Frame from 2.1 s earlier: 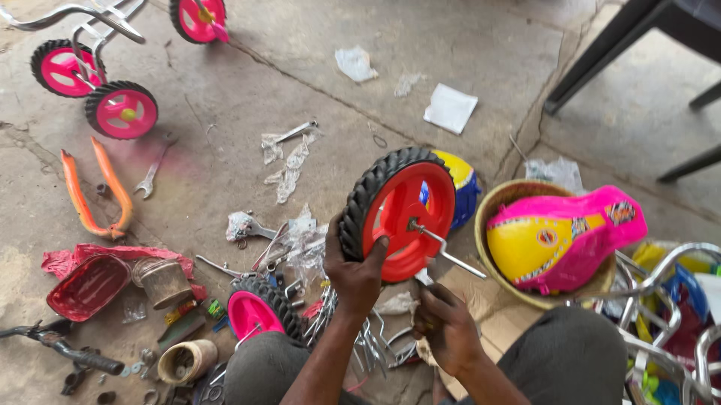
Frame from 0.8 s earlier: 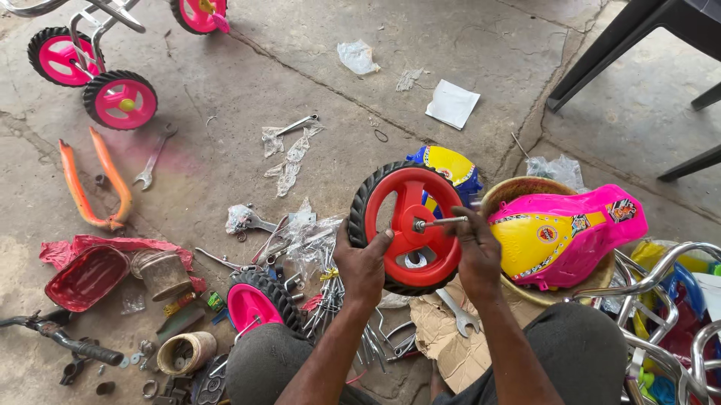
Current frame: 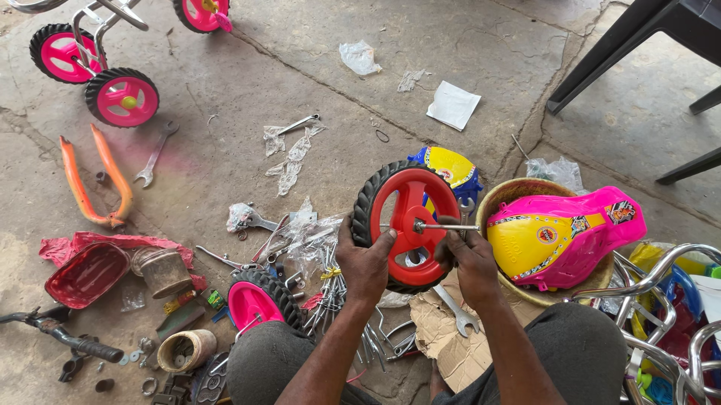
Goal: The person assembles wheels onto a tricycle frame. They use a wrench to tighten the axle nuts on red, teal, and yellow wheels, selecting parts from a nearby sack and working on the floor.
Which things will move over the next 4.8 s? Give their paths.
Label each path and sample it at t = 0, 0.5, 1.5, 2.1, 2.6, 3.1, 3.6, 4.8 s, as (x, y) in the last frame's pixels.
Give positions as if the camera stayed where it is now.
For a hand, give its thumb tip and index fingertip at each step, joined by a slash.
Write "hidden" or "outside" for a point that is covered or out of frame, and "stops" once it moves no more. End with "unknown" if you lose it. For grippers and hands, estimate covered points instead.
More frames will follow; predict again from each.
red wheel with crank axle: (409, 226) (415, 232) (427, 234) (422, 228) (429, 236) (428, 225) (421, 230) (421, 231)
small steel wrench: (465, 218) (451, 245) (438, 262) (452, 240) (457, 251) (414, 281) (451, 251) (450, 256)
left hand: (390, 231)/(367, 211) (399, 240)/(378, 210) (407, 245)/(381, 214) (407, 248)/(378, 215) (408, 253)/(381, 217) (406, 248)/(375, 221) (404, 245)/(374, 214) (399, 243)/(374, 214)
right hand: (453, 235)/(443, 223) (457, 252)/(452, 243) (442, 269)/(433, 276) (463, 244)/(463, 237) (461, 250)/(460, 247) (432, 262)/(425, 262) (453, 252)/(458, 248) (455, 254)/(447, 254)

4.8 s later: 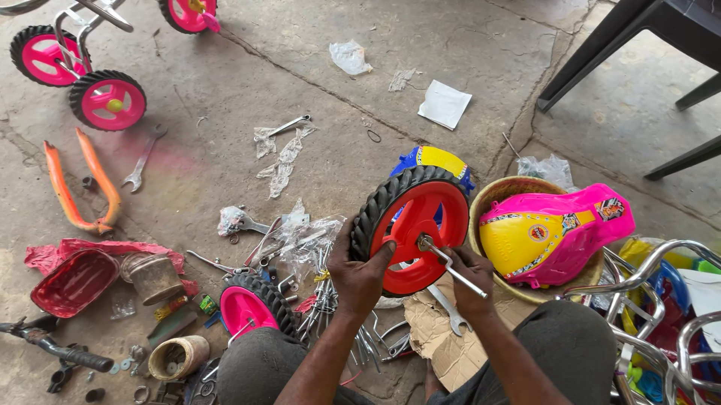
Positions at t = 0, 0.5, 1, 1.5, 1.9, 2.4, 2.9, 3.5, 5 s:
red wheel with crank axle: (411, 231) (410, 230) (412, 230) (414, 231) (416, 228) (348, 251) (193, 325) (223, 295) outside
small steel wrench: (442, 254) (433, 254) (428, 253) (426, 254) (474, 260) (423, 257) (376, 288) (378, 287) hidden
left hand: (390, 243)/(365, 214) (391, 243)/(367, 217) (390, 243)/(365, 218) (390, 244)/(365, 222) (392, 242)/(366, 217) (338, 259)/(311, 233) (209, 331)/(159, 330) (232, 308)/(196, 293) (592, 299)/(591, 284)
right hand: (447, 252)/(439, 252) (440, 254)/(431, 255) (438, 255)/(430, 252) (435, 258)/(430, 266) (459, 263)/(456, 261) (424, 260)/(412, 263) (368, 290)/(367, 300) (370, 290)/(369, 296) (599, 308)/(582, 285)

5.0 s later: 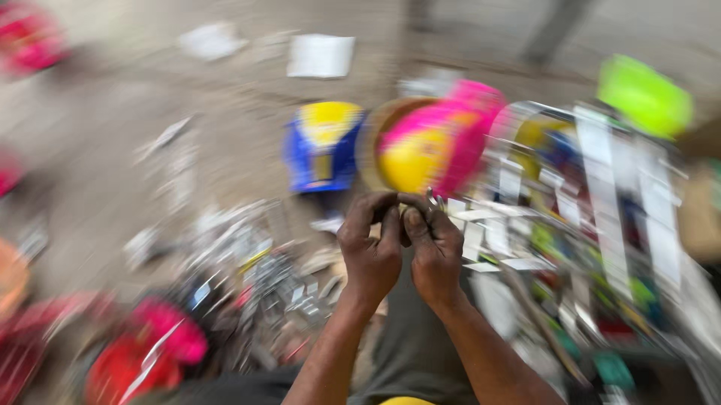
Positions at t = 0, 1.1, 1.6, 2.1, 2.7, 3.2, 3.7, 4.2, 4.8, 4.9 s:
left hand: (394, 209)/(392, 196) outside outside outside outside outside (679, 342)/(670, 339) outside outside outside
right hand: (412, 214)/(401, 199) outside outside outside outside outside outside outside outside outside

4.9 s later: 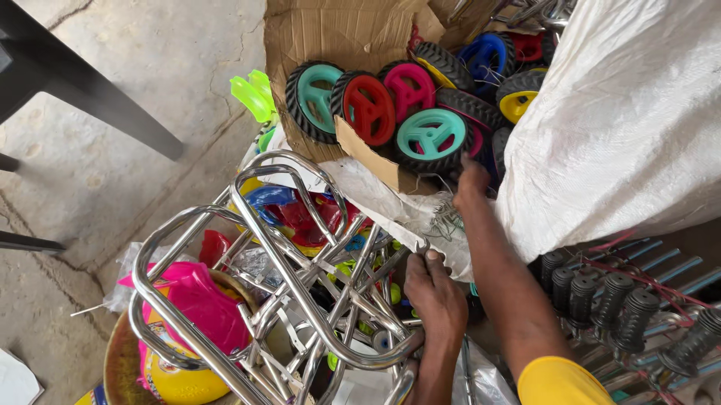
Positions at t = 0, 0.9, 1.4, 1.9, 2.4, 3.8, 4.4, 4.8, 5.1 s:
small steel wrench: (424, 247) (428, 248) (430, 245) (450, 245) (444, 243) (489, 286) (458, 265) (438, 252) (426, 244)
white woven sack: (597, 158) (602, 158) (587, 154) (627, 146) (608, 150) (642, 172) (671, 170) (654, 180) (630, 175)
teal wheel with black tyre: (431, 138) (401, 134) (367, 143) stops
large pink wheel: (515, 161) (515, 161) (515, 161) (515, 161) (515, 161) (515, 161) (536, 184) (495, 194) (424, 220)
left hand: (430, 252)/(440, 260) (436, 253)/(442, 261) (440, 250)/(444, 263) (453, 247)/(455, 251) (449, 246)/(451, 256) (484, 297)/(482, 291) (472, 305)/(474, 308) (449, 277)/(447, 282) (434, 247)/(432, 251)
right hand: (463, 156)/(464, 157) (419, 164)/(416, 154) (444, 194)/(448, 177) (517, 170)/(534, 174) (476, 170)/(500, 188) (538, 243)/(547, 241) (532, 173)/(583, 141) (498, 204)/(520, 170) (450, 221)/(450, 200)

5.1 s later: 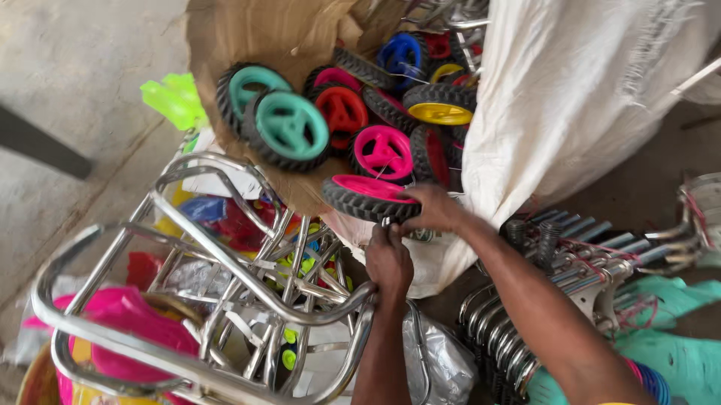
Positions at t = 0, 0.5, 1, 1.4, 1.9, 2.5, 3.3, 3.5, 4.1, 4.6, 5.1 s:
small steel wrench: (386, 225) (429, 226) (436, 229) (441, 231) (448, 233) hidden hidden (439, 243) (441, 242) (440, 235) (440, 227)
white woven sack: (552, 124) (592, 116) (567, 106) (580, 109) (590, 137) (572, 116) (556, 112) (553, 125) (560, 117) (576, 109) (579, 114)
large pink wheel: (372, 197) (385, 142) stops
blue wheel with black tyre: hidden hidden hidden hidden hidden hidden (364, 138) (368, 119) stops
small pink wheel: hidden hidden hidden hidden hidden (489, 142) (489, 142) (489, 142) (498, 133) (489, 137) (440, 144)
left hand: (394, 227)/(393, 232) (434, 234)/(430, 234) (438, 224)/(440, 191) (456, 245)/(450, 239) (451, 247)/(447, 217) (448, 254)/(449, 247) (439, 265)/(439, 259) (436, 254)/(433, 245) (436, 258)/(432, 246) (425, 241)/(425, 238) (425, 244)/(423, 241)
right hand: (407, 199)/(404, 180) (500, 215)/(501, 214) (453, 205)/(453, 200) (488, 154)/(493, 151) (496, 205)/(504, 204) (501, 164)/(517, 159) (427, 184)/(413, 163) (475, 186)/(484, 178) (487, 163)/(503, 140) (468, 167)/(482, 148) (478, 159)/(478, 162)

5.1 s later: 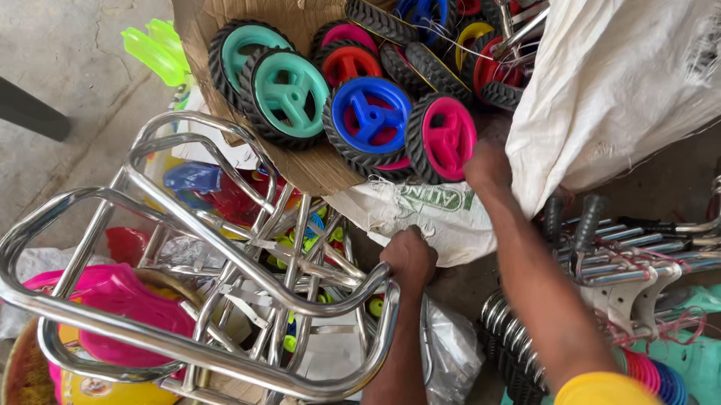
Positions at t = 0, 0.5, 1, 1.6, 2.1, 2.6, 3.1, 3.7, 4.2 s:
small steel wrench: (440, 229) (440, 221) (432, 205) (425, 192) (435, 191) (445, 190) (458, 188) (444, 160) (430, 131)
white woven sack: (597, 113) (614, 136) (621, 129) (622, 98) (587, 83) (607, 87) (625, 71) (613, 67) (630, 74)
blue wheel with black tyre: (370, 119) (370, 119) (370, 119) (370, 119) (370, 119) (370, 119) (370, 119) (370, 119) (407, 118)
small pink wheel: (444, 137) (527, 108) stops
yellow wheel with black tyre: (437, 73) (437, 73) (437, 73) (437, 73) (437, 73) (437, 73) (437, 73) (451, 80) (449, 71)
left hand: (424, 245)/(421, 241) (429, 231)/(432, 218) (455, 256)/(455, 239) (433, 204)/(421, 204) (435, 223)/(436, 199) (401, 187)/(389, 185) (451, 198)/(446, 195) (465, 193)/(464, 187) (440, 140)/(428, 144)
right hand: (481, 153)/(481, 157) (474, 237)/(478, 237) (474, 229)/(480, 227) (460, 212)/(465, 213) (434, 205)/(437, 207) (463, 186)/(468, 172) (460, 132)/(456, 135) (443, 113)/(471, 93) (430, 111)/(450, 83)

